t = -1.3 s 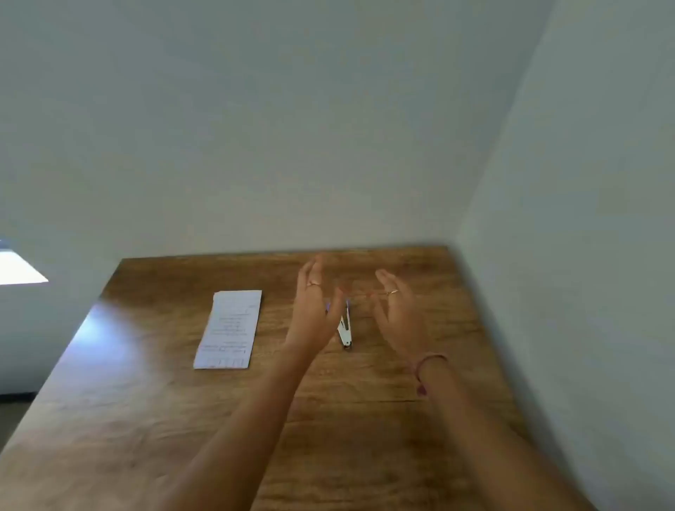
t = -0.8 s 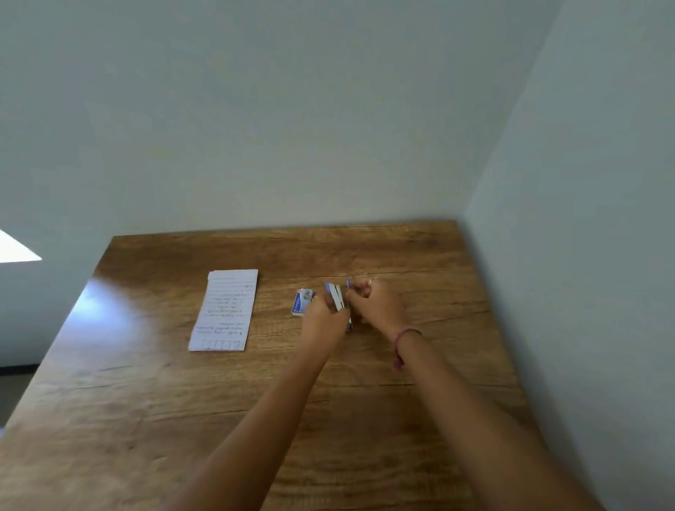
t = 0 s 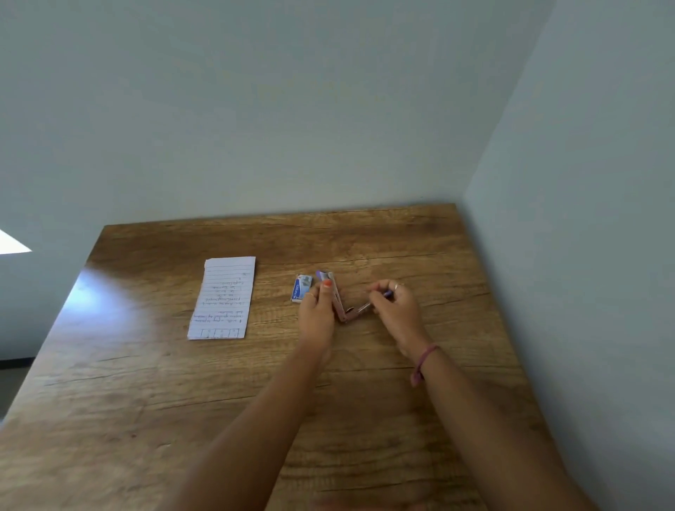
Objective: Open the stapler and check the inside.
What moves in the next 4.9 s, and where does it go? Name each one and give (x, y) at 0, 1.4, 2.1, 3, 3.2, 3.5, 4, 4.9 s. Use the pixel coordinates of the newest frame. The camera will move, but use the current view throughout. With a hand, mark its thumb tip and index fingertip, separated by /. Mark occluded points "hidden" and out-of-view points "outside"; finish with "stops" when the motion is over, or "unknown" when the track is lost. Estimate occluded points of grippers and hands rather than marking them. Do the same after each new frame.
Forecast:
silver stapler with blue tips: (345, 312) (331, 304) (349, 322) (350, 329) (349, 329) (348, 328) (345, 330) (322, 361)
left hand: (328, 280)/(345, 288) (320, 303)/(326, 293) (323, 313)/(317, 292) (344, 337)/(332, 318) (349, 348)/(329, 313) (328, 359)/(313, 319) (340, 359)/(326, 321) (323, 332)/(344, 329)
right hand: (368, 293)/(366, 290) (328, 302)/(336, 300) (389, 317)/(394, 303) (395, 314)/(397, 303) (397, 313)/(398, 304) (400, 310)/(398, 302) (388, 306)/(387, 309) (332, 308)/(328, 320)

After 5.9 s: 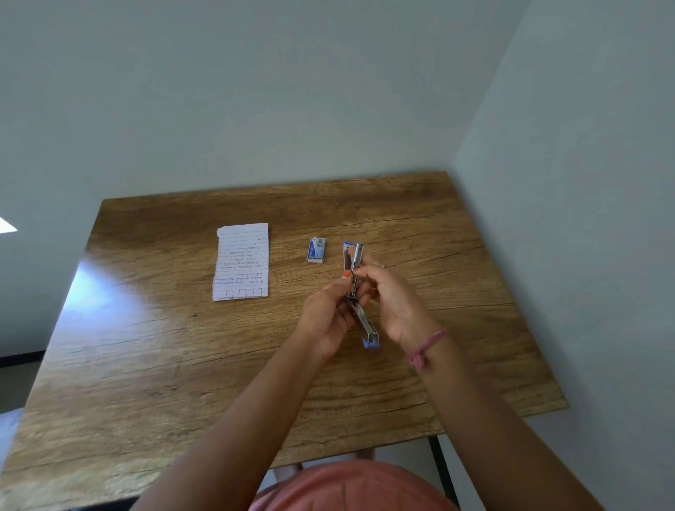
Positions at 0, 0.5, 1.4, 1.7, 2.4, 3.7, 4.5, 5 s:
silver stapler with blue tips: (354, 295) (350, 277) (344, 262) (344, 263) (346, 263) (347, 264) (344, 266) (342, 268)
left hand: (352, 279)/(364, 278) (350, 264)/(361, 266) (349, 240)/(365, 239) (350, 242)/(367, 240) (352, 241)/(365, 241) (351, 242)/(371, 242) (347, 243)/(366, 243) (346, 247)/(364, 246)
right hand: (353, 274)/(341, 260) (351, 263)/(347, 240) (384, 226)/(358, 211) (386, 219)/(364, 197) (390, 208)/(419, 149) (376, 239)/(364, 189) (373, 242)/(358, 195) (371, 236)/(367, 184)

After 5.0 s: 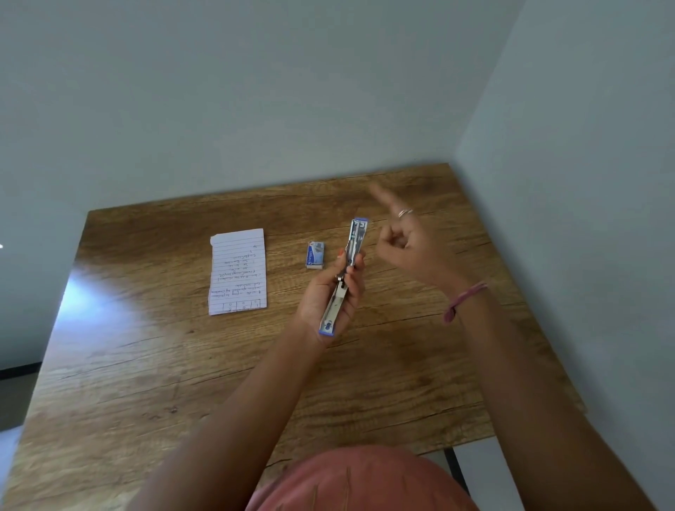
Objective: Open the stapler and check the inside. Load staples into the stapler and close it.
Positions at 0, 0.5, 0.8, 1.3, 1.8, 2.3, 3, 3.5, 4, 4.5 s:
silver stapler with blue tips: (343, 277) (340, 277) (338, 279) (340, 287) (330, 262) (347, 258) (348, 243) (357, 238) (364, 236) (361, 241)
left hand: (347, 255)/(365, 252) (342, 257)/(362, 251) (341, 259)/(359, 255) (346, 272)/(349, 277) (339, 266)/(351, 259) (342, 261)/(350, 246) (348, 238)/(354, 241) (354, 234)/(367, 240) (341, 246)/(339, 235) (339, 230)/(341, 217)
right hand: (372, 242)/(366, 187) (370, 235)/(365, 184) (363, 253)/(364, 206) (370, 277)/(361, 246) (367, 260)/(361, 252) (373, 266)/(370, 258) (376, 244)/(379, 225) (369, 225)/(363, 224) (377, 238)/(386, 228) (386, 264)/(387, 247)

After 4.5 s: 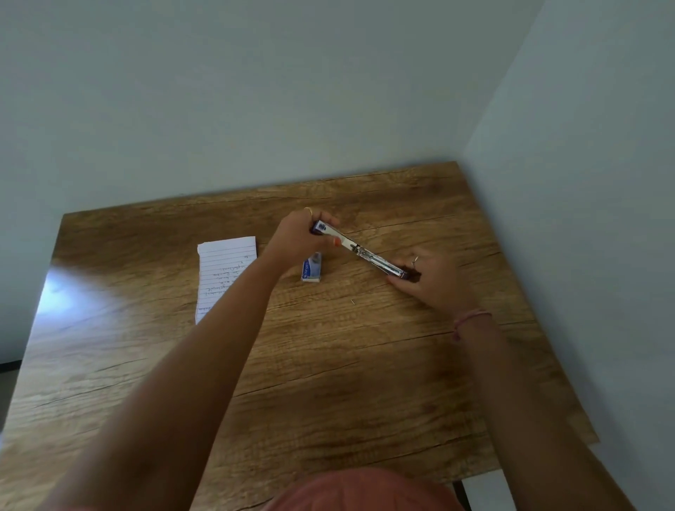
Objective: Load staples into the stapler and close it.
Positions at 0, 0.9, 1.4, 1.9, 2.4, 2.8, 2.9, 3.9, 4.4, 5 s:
small blue staple box: (311, 268) (311, 268) (315, 299) (310, 305) (306, 293) (306, 294) (307, 295) (301, 307) (308, 293) (307, 293)
left hand: (338, 241)/(340, 227) (320, 287)/(304, 242) (326, 317)/(307, 269) (320, 314)/(297, 282) (310, 309)/(295, 295) (312, 313)/(293, 290) stops
right hand: (388, 277)/(389, 259) (383, 279)/(394, 249) (323, 287)/(325, 270) (304, 295)/(317, 293) (304, 280)/(313, 281) (307, 273)/(316, 273) (307, 273)/(317, 266) (297, 291)/(309, 290) (342, 310)/(348, 308) (354, 302)/(344, 287)

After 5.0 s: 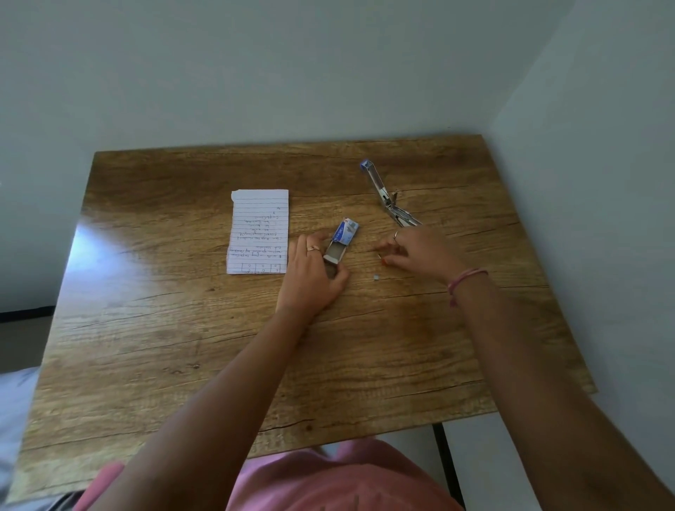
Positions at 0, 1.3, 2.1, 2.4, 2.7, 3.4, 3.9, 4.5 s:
silver stapler with blue tips: (391, 204) (391, 204) (391, 204) (391, 204) (391, 204) (384, 205) (355, 193) (350, 206)
small blue staple box: (341, 241) (336, 241) (329, 241) (329, 239) (329, 236) (331, 228) hidden hidden
left hand: (344, 263)/(322, 239) (338, 256)/(321, 237) (339, 251)/(323, 234) (344, 253)/(320, 228) (353, 204)/(338, 185) (373, 185)/(381, 189) (343, 173)/(354, 174) (345, 190)/(359, 183)
right hand: (382, 255)/(372, 242) (342, 228)/(339, 222) (370, 252)/(359, 240) (376, 283)/(373, 266) (381, 277)/(378, 268) (396, 262)/(393, 253) (390, 267)/(388, 257) (401, 256)/(404, 247)

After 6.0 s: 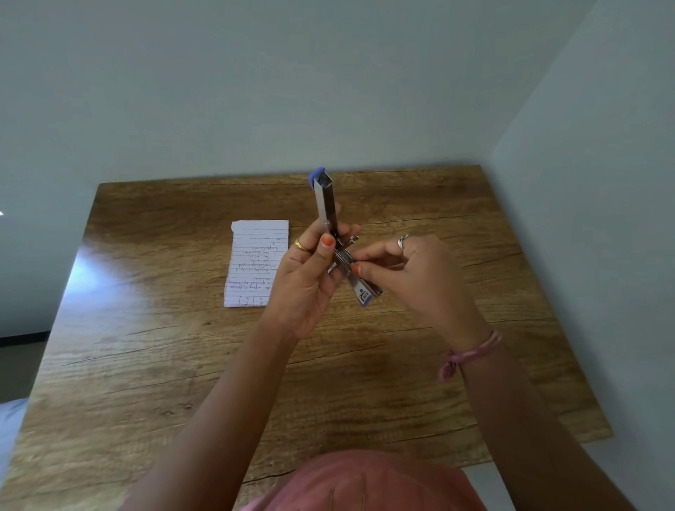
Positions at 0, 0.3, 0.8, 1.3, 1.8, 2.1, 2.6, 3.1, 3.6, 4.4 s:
silver stapler with blue tips: (339, 244) (335, 246) (341, 247) (346, 251) (345, 251) (349, 254) (350, 254) (355, 254) (356, 258) (360, 256)
short strip of staples: (352, 263) (349, 265) (360, 256) (355, 265) (366, 249) (355, 257) (362, 261) (363, 265) (359, 267) (366, 265)
left hand: (331, 236)/(343, 211) (329, 238)/(340, 210) (332, 235)/(348, 214) (339, 241)/(355, 221) (339, 241)/(357, 222) (343, 244)/(361, 230) (342, 245)/(359, 229) (348, 243)/(366, 229) (352, 247)/(368, 237) (356, 244)/(371, 235)
right hand: (355, 266)/(351, 252) (353, 270)/(345, 256) (361, 259)/(356, 250) (358, 266)/(352, 255) (370, 251)/(364, 246) (357, 261)/(357, 257) (361, 264)/(364, 257) (368, 270)/(360, 259) stops

